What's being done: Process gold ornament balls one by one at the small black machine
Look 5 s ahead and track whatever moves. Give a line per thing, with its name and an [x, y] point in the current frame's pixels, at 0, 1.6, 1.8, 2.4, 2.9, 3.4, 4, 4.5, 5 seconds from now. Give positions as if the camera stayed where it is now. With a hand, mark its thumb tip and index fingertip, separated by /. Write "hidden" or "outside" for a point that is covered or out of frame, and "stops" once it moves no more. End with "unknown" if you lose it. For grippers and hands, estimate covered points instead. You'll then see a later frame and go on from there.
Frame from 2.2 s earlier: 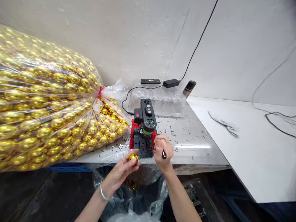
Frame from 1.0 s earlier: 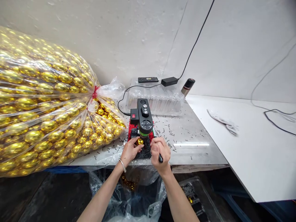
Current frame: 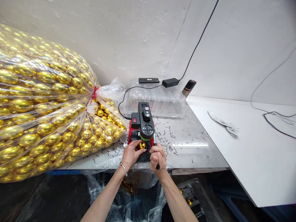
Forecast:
black machine lever handle: [157, 164] [163, 161] [163, 161] [164, 161] [165, 160] [167, 155] [165, 159] [158, 165] [154, 164]
gold ornament ball: hidden hidden hidden [123, 143] [133, 150] [135, 145] [141, 146] stops
gold ornament ball: hidden hidden hidden [115, 155] [125, 161] [131, 156] hidden hidden hidden
right hand: [155, 157]/[150, 159] [158, 148]/[154, 158] [158, 148]/[154, 158] [158, 148]/[154, 157] [159, 146]/[155, 156] [160, 142]/[156, 152] [159, 146]/[155, 155] [155, 156]/[150, 160] [153, 156]/[149, 160]

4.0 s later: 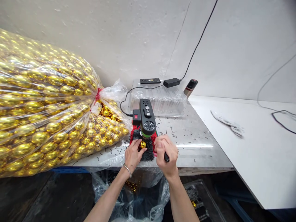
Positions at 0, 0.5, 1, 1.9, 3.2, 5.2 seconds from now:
black machine lever handle: [166, 156] [159, 162] [155, 162] [163, 159] [163, 160] [164, 157]
gold ornament ball: hidden hidden hidden [132, 189] [144, 144] hidden
left hand: [145, 147]/[144, 140] [147, 147]/[145, 141] [147, 147]/[145, 141] [137, 185]/[137, 176] [146, 146]/[145, 141] [122, 118]/[118, 120]
right hand: [159, 143]/[155, 152] [156, 153]/[151, 158] [154, 154]/[150, 158] [159, 147]/[155, 156] [157, 149]/[153, 156] [159, 145]/[155, 155]

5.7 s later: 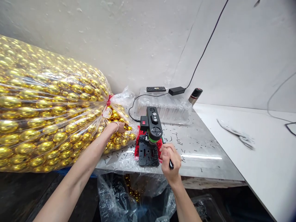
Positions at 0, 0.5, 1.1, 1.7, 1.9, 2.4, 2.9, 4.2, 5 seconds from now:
black machine lever handle: [170, 163] [170, 162] [170, 163] [170, 163] [170, 164] [170, 164] [165, 167] [171, 162] [170, 163]
gold ornament ball: hidden hidden [130, 144] [144, 148] [146, 149] [149, 149] [149, 149] hidden hidden
gold ornament ball: hidden hidden [124, 152] [140, 157] hidden hidden hidden [139, 194] [147, 148]
right hand: [165, 150]/[161, 159] [165, 151]/[161, 158] [165, 151]/[161, 159] [164, 151]/[161, 160] [164, 151]/[160, 160] [164, 152]/[161, 160] [162, 158]/[157, 162] [166, 149]/[162, 159] [164, 151]/[161, 159]

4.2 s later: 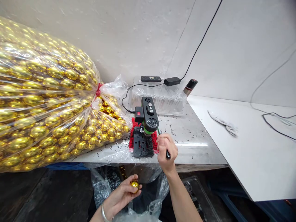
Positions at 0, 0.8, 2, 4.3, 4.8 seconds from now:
black machine lever handle: [167, 154] [166, 155] [159, 158] [166, 154] [166, 154]
gold ornament ball: [134, 184] [142, 140] [144, 141] hidden hidden
left hand: [139, 187]/[138, 177] [144, 143]/[142, 137] [146, 143]/[144, 137] unknown
right hand: [162, 141]/[159, 151] [160, 143]/[157, 151] [159, 149]/[153, 153] [161, 143]/[157, 151] [161, 142]/[157, 151]

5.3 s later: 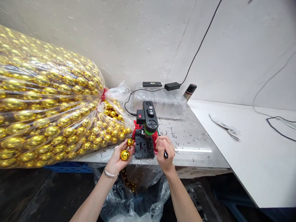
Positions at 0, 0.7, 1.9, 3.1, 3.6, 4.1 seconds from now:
black machine lever handle: [165, 153] [165, 154] [157, 157] [165, 153] stops
gold ornament ball: [130, 142] [144, 142] [146, 142] hidden hidden hidden
gold ornament ball: [124, 155] hidden hidden [134, 161] [136, 148] [144, 142]
left hand: [128, 142]/[131, 141] [145, 144]/[143, 139] [147, 146]/[146, 140] [138, 160]/[135, 159] [136, 147]/[137, 142] [146, 145]/[145, 139]
right hand: [160, 142]/[158, 151] [160, 143]/[156, 152] [156, 150]/[152, 154] [160, 142]/[157, 150] stops

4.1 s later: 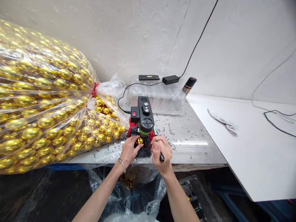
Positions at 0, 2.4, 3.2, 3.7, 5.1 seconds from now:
gold ornament ball: [140, 141] [135, 187] stops
gold ornament ball: hidden hidden [110, 112] [131, 142] [142, 141]
gold ornament ball: hidden hidden [105, 116] [125, 151] hidden
left hand: [142, 143]/[141, 137] [119, 120]/[116, 117] [108, 110]/[111, 112] [130, 141]/[132, 139] [144, 145]/[143, 138]

